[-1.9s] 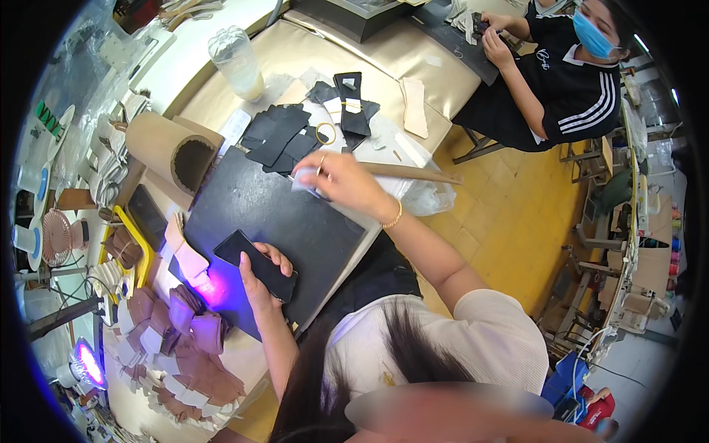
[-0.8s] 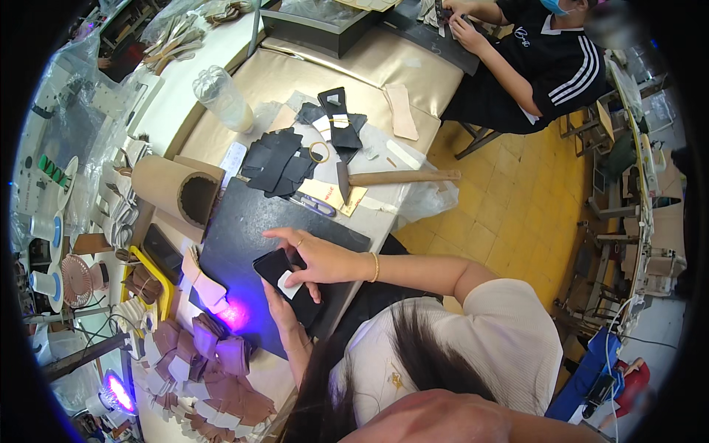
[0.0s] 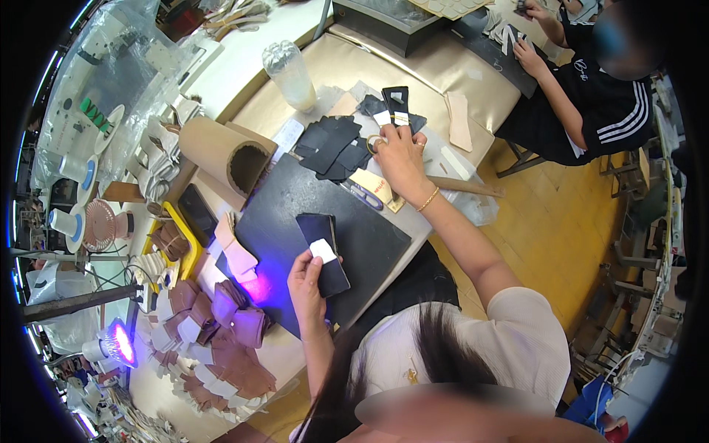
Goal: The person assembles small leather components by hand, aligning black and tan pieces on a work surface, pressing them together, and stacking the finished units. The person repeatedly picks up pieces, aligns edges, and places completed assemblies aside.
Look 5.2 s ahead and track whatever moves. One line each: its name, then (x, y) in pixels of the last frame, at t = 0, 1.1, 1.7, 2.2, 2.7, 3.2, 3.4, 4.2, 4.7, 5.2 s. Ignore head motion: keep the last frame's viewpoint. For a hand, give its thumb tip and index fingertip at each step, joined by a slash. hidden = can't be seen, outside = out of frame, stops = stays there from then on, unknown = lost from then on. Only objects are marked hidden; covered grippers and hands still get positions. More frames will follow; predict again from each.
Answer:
stack of black leather pieces: (322, 254) (316, 262) (333, 299) (298, 256) (341, 264) (402, 155) (410, 120) stops
white paper label: (322, 250) (315, 266) (340, 280) (297, 257) (340, 271) (411, 153) (413, 121) stops
yellow rubber band: (377, 144) (338, 229) (336, 261) (349, 215) (332, 266) (412, 153) (413, 121) stops
left hand: (318, 258)/(318, 248) (316, 266)/(316, 255) (340, 278)/(326, 262) (296, 262)/(293, 252) (334, 277)/(311, 255) (316, 256)/(298, 241) (316, 257)/(299, 242) (312, 255)/(306, 245) stops
right hand: (378, 157)/(378, 149) (338, 227)/(345, 225) (362, 298)/(328, 270) (386, 179)/(357, 174) (343, 272)/(329, 244) (431, 147)/(429, 129) (450, 115)/(474, 96) (431, 155)/(428, 149) (521, 178)/(522, 180) (480, 187)/(484, 184)

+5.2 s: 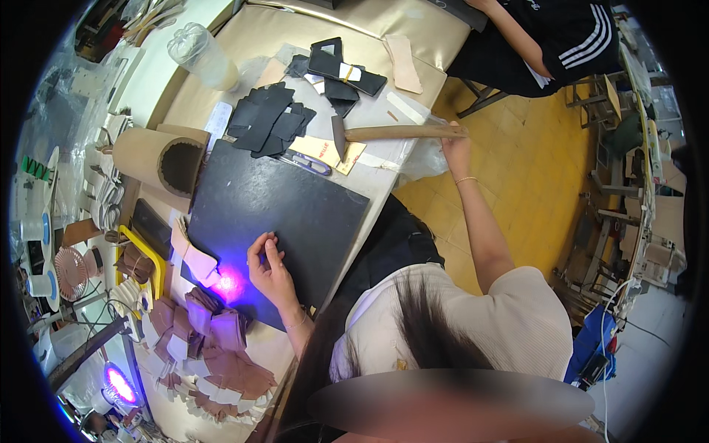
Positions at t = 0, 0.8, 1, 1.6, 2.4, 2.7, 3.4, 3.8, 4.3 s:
banded bundle of tan pieces: hidden hidden hidden hidden hidden hidden (208, 252) (194, 267) (190, 317)
loose stack of pale tan pieces: (194, 254) (194, 254) (194, 254) (194, 254) (185, 240) (169, 255) (181, 242) (181, 238) (181, 253)
left hand: (267, 241)/(266, 233) (270, 240)/(269, 231) (272, 239)/(271, 231) (277, 234)/(276, 227) (193, 234)/(175, 242) (182, 254)/(179, 250) (190, 241)/(173, 251) (203, 257)/(175, 270) (172, 315)/(172, 288)
right hand: (440, 131)/(444, 126) (443, 131)/(453, 103) (469, 133)/(471, 89) (271, 132)/(258, 122) (264, 229)/(253, 224) (245, 247)/(233, 243) (228, 260)/(214, 256) (225, 260)/(212, 254) (217, 217)/(205, 204)

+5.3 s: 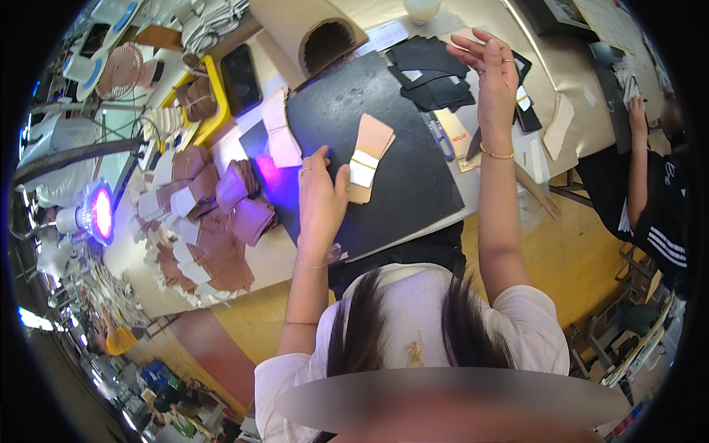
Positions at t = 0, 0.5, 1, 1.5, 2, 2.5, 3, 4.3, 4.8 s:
banded bundle of tan pieces: (367, 158) (367, 156) (300, 111) (295, 116) stops
curved tan leather piece: (558, 125) (558, 125) (558, 125) (559, 126) (574, 113) (571, 125) (569, 115) (417, 138) (395, 175)
left hand: (349, 168)/(327, 147) (357, 169)/(344, 158) (345, 145)/(314, 111) (319, 151)/(303, 126) (382, 163)/(378, 136) (381, 163)/(377, 137) (401, 161)/(399, 134) (403, 167)/(402, 135) (387, 167)/(394, 150)
right hand: (482, 43)/(463, 34) (396, 152)/(394, 142) (552, 137)/(564, 140) (545, 136)/(564, 132) (569, 132)/(575, 125) (575, 140)/(588, 129) (580, 126)/(579, 124) (409, 161)/(413, 155) (402, 167)/(408, 162)

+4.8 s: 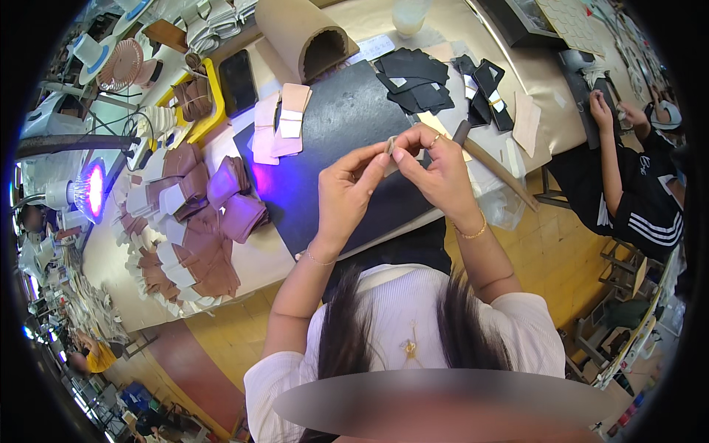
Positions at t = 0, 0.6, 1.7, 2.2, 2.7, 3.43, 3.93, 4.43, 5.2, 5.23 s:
curved tan leather piece: (391, 152) (346, 147) (380, 183) (358, 183) (361, 182) (339, 175) (475, 130) (339, 159) (354, 153) (354, 153)
curved tan leather piece: hidden hidden hidden hidden hidden (333, 182) (277, 195) (353, 190) (365, 199) (365, 199)
clear backing film: hidden (432, 133) (487, 173) (545, 224) hidden hidden hidden hidden hidden hidden
left hand: (379, 156)/(384, 143) (287, 152)/(296, 153) (355, 174)/(340, 157) (340, 173)/(325, 154) (338, 176)/(323, 175) (343, 186)/(326, 162) (261, 207)/(256, 200) (386, 231)/(372, 190) (381, 194)/(358, 151) (382, 192)/(358, 149)
right hand: (394, 154)/(398, 151) (474, 113)/(482, 120) (501, 131)/(492, 128) (539, 224)/(543, 223) (488, 197)/(497, 188) (348, 180)/(351, 170) (482, 122)/(476, 120) (344, 146)/(339, 129) (432, 62)/(432, 57) (439, 57)/(440, 51)

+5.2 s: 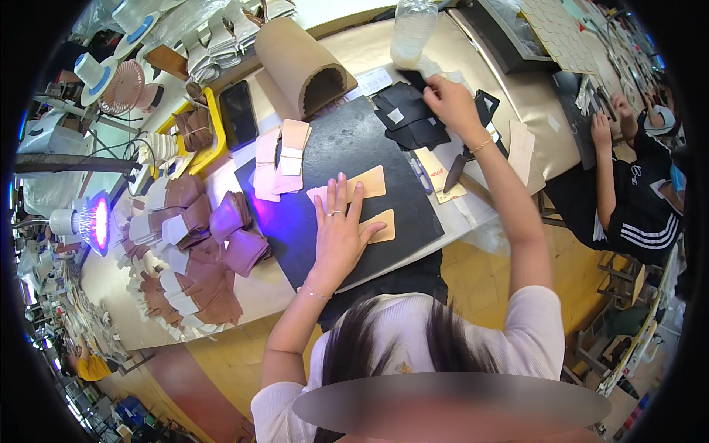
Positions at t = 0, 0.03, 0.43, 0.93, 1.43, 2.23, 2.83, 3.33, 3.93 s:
curved black leather piece: (414, 79) (424, 76) (454, 122) (342, 252) (323, 202) (320, 181) (317, 185) (325, 185) (336, 191)
left hand: (379, 225)/(357, 183) (380, 223)/(356, 182) (359, 198)/(341, 174) (336, 255)/(336, 259) (322, 205)/(322, 213) (322, 198)/(320, 210) (324, 198)/(319, 209) (339, 220)/(326, 191) (367, 227)/(357, 194)
right hand: (428, 91)/(429, 86) (436, 86)/(436, 80) (468, 115)/(463, 109) (399, 234)/(397, 230) (388, 180)/(392, 185) (383, 177)/(391, 186) (384, 179)/(395, 173) (343, 227)/(331, 186) (394, 129)/(399, 118)

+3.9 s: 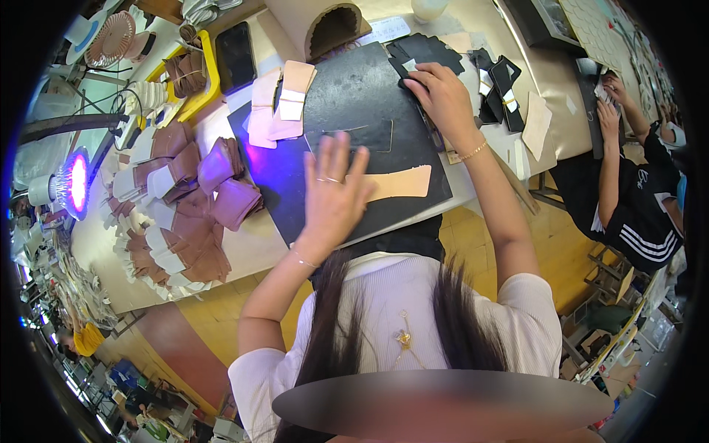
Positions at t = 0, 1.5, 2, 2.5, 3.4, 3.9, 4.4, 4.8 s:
curved tan leather piece: (393, 185) (393, 185) (393, 185) (393, 185) (393, 185) (393, 185) (393, 185) (375, 216)
curved black leather piece: (408, 66) (425, 94) (373, 133) (352, 156) (386, 135) (372, 187) (396, 176) (398, 174)
small translucent tape scrap: (410, 65) hidden (390, 143) (506, 131) (482, 133) (446, 162) (440, 183) (455, 175)
left hand: (370, 185)/(362, 149) (414, 100)/(417, 96) (372, 150)/(383, 147) (314, 172)/(316, 169) (372, 118)/(372, 92) (358, 207)/(369, 197) (402, 202)/(392, 191) (399, 202)/(393, 187)
right hand: (407, 84)/(413, 73) (443, 116)/(449, 111) (389, 160)/(398, 143) (513, 132)/(512, 127) (483, 139)/(487, 133) (450, 161)/(449, 158) (446, 178)/(444, 178) (460, 170)/(458, 169)

